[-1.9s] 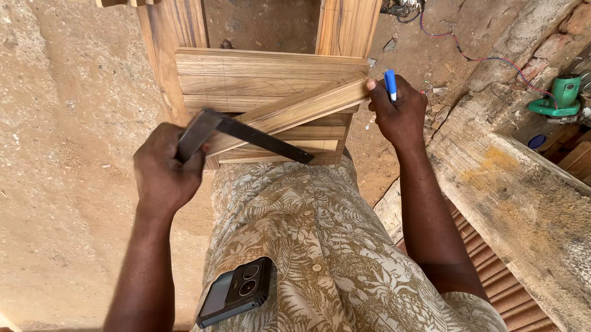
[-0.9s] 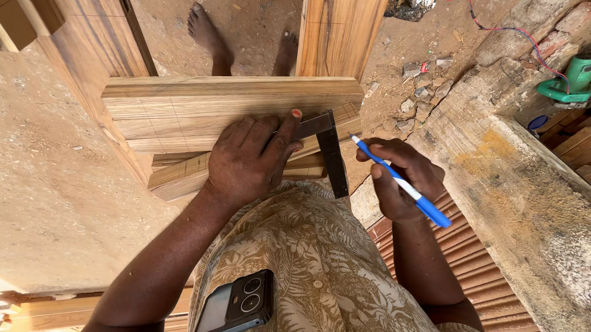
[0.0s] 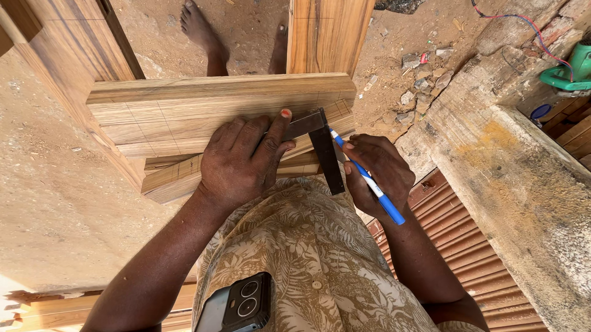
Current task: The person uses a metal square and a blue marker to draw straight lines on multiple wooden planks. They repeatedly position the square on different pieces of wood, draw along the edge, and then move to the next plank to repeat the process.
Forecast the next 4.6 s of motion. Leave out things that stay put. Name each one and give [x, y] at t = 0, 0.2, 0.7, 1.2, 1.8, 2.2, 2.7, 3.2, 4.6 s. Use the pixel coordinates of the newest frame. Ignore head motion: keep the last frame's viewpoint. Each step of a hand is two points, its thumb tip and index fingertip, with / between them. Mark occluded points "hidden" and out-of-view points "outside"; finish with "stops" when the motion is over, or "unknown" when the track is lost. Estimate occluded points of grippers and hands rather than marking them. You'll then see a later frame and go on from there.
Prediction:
metal try square: [322, 142] [322, 143] [320, 143] [349, 143] [350, 143] [349, 143] [346, 139] [324, 163] [102, 177]
blue and white marker: [367, 177] [368, 175] [372, 200] [411, 186] [397, 176] [389, 175] [384, 193] [421, 202] [331, 178]
short wooden plank: [295, 148] [295, 148] [295, 148] [295, 148] [295, 148] [295, 148] [295, 148] [295, 148] [254, 131]
left hand: [295, 146]/[287, 111] [295, 145]/[288, 111] [292, 145]/[285, 111] [312, 140]/[314, 105] [315, 143]/[315, 108] [315, 142]/[316, 109] [312, 139]/[311, 105] [286, 161]/[282, 130] [132, 193]/[138, 194]
right hand: [345, 154]/[347, 145] [344, 155]/[350, 143] [354, 179]/[354, 177] [387, 165]/[390, 152] [378, 160]/[377, 141] [369, 159]/[373, 142] [365, 171]/[365, 161] [402, 181]/[404, 162] [301, 171]/[294, 168]

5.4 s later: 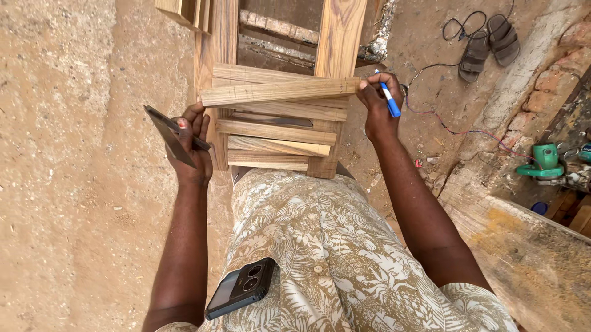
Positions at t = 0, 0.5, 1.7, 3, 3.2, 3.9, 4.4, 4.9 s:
metal try square: [166, 132] [211, 108] [314, 77] [321, 99] [322, 98] [323, 93] [322, 88] [329, 84]
blue and white marker: [388, 96] [369, 104] [371, 143] [381, 130] [383, 131] hidden hidden [339, 93]
short wooden plank: [282, 91] [276, 93] [264, 70] stops
left hand: [181, 120]/[185, 120] [201, 109]/[199, 105] [295, 56]/[300, 34] [297, 52]/[298, 48] [299, 52]/[301, 46] [303, 53]/[305, 41] [301, 51]/[306, 36] [308, 48]/[313, 29]
right hand: [361, 87]/[369, 81] [349, 102]/[361, 90] [354, 130]/[357, 129] [359, 104]/[350, 108] [353, 99]/[348, 106] unknown

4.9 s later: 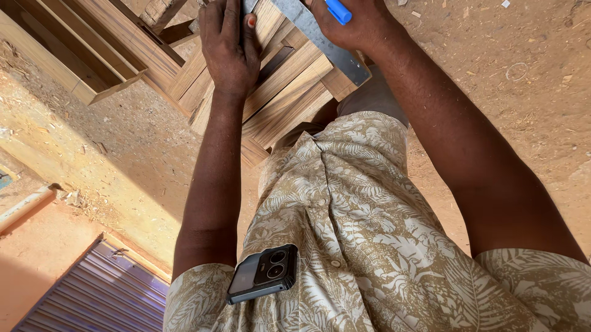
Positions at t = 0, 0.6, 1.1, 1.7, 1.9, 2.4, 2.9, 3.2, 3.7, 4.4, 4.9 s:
metal try square: [307, 25] [299, 18] [303, 24] [289, 16] [271, 16] [167, 74] [175, 78] [163, 81] [160, 82] [165, 87] [170, 92]
blue and white marker: [336, 8] outside [356, 4] [379, 15] [397, 16] [260, 35] [210, 106] [194, 98] [186, 96] [123, 98] [120, 106]
left hand: [250, 14]/outside [249, 13]/outside [254, 16]/outside [248, 18]/outside [233, 23]/outside [204, 98]/[203, 95] [214, 89]/[214, 84] [196, 86]/[201, 87] [183, 85]/[196, 85] [187, 91]/[196, 88] [184, 95]/[193, 91]
right hand: outside/[318, 5] outside outside [350, 21]/[345, 10] [365, 23]/[362, 10] [245, 53]/[230, 36] [228, 115]/[198, 114] [213, 103]/[187, 107] [210, 103]/[182, 102] [142, 104]/[141, 103] [145, 116]/[152, 109]

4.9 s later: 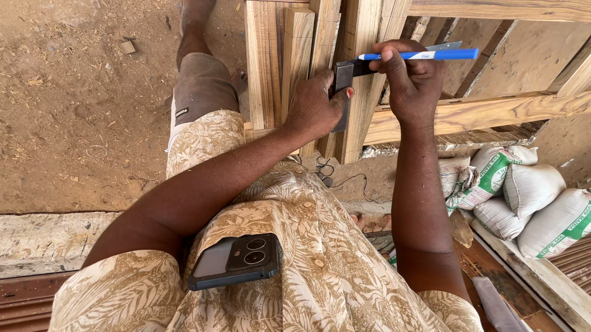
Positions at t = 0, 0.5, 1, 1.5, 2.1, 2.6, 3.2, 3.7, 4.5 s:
metal try square: [362, 66] [368, 63] [367, 59] [372, 53] [373, 39] [373, 39] [376, 61] [380, 37] [382, 38]
blue and white marker: [417, 55] [449, 42] [443, 42] [362, 126] [362, 128] [361, 127] [365, 126] stops
left hand: [350, 91]/[342, 88] [346, 89]/[339, 88] [345, 87]/[336, 88] [349, 82]/[342, 81] [352, 69]/[340, 74] [352, 71]/[342, 72] [356, 91]/[342, 94] [360, 67]/[348, 69] [360, 69]/[348, 72]
right hand: [386, 49]/[379, 50] [411, 36]/[406, 38] [410, 38]/[406, 37] [340, 118]/[360, 104] [341, 119]/[358, 107] [340, 118]/[357, 106] [343, 117]/[360, 106] stops

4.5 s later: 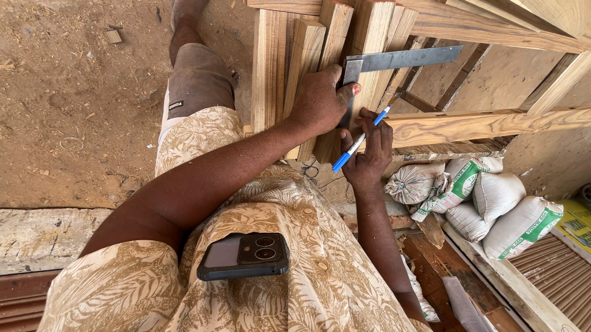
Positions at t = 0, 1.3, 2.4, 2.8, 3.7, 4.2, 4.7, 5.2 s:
metal try square: [380, 61] [378, 64] [363, 68] [370, 65] [398, 243] [362, 266] [363, 251] [412, 247]
blue and white marker: [361, 138] [360, 141] [415, 66] [445, 85] [409, 274] [362, 297] [361, 282] [419, 255]
short wooden plank: [368, 79] [368, 79] [368, 79] [368, 79] [365, 144] [330, 135] [293, 142] [278, 126]
left hand: [358, 88]/[346, 89] [356, 87]/[344, 88] [356, 89]/[344, 89] [351, 87]/[340, 90] [384, 185]/[397, 180] [376, 195]/[399, 186] [370, 202]/[382, 192] [409, 261]/[449, 266]
right hand: [341, 128]/[358, 119] [343, 132]/[358, 119] [384, 60]/[384, 53] [420, 67]/[419, 59] [403, 255]/[415, 260] [362, 279]/[370, 283] [360, 266]/[369, 269] [404, 241]/[421, 239]

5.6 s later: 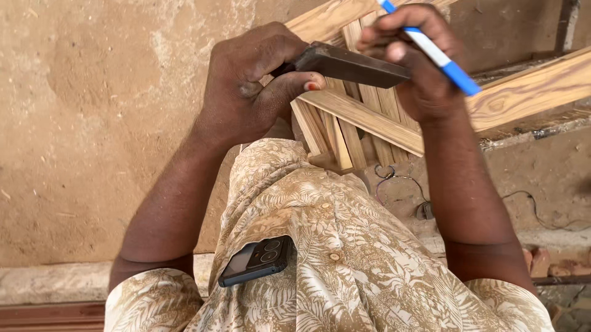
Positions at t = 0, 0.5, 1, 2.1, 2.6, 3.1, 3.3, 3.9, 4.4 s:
metal try square: [331, 60] [294, 64] [309, 65] [324, 64] [324, 67] [324, 69] [324, 69] [316, 73] [309, 76]
blue and white marker: [428, 48] [362, 50] [371, 57] [390, 53] [385, 55] [385, 59] [385, 60] [372, 43] [332, 31]
short wooden plank: [368, 121] [368, 121] [354, 150] [352, 169] [352, 171] [356, 169] [361, 168] [365, 165] [361, 167]
left hand: [315, 96]/[306, 79] [288, 74]/[287, 72] [296, 88]/[292, 79] [312, 83]/[308, 87] [313, 82]/[309, 91] [313, 82]/[309, 90] [314, 79]/[309, 89] [305, 81]/[303, 90] [299, 82]/[299, 88]
right hand: [377, 50]/[376, 27] [336, 56]/[333, 44] [346, 63]/[346, 42] [367, 56]/[368, 41] [362, 59]/[364, 44] [361, 63]/[364, 49] [361, 64]/[364, 50] [354, 40]/[352, 30] [303, 33]/[299, 29]

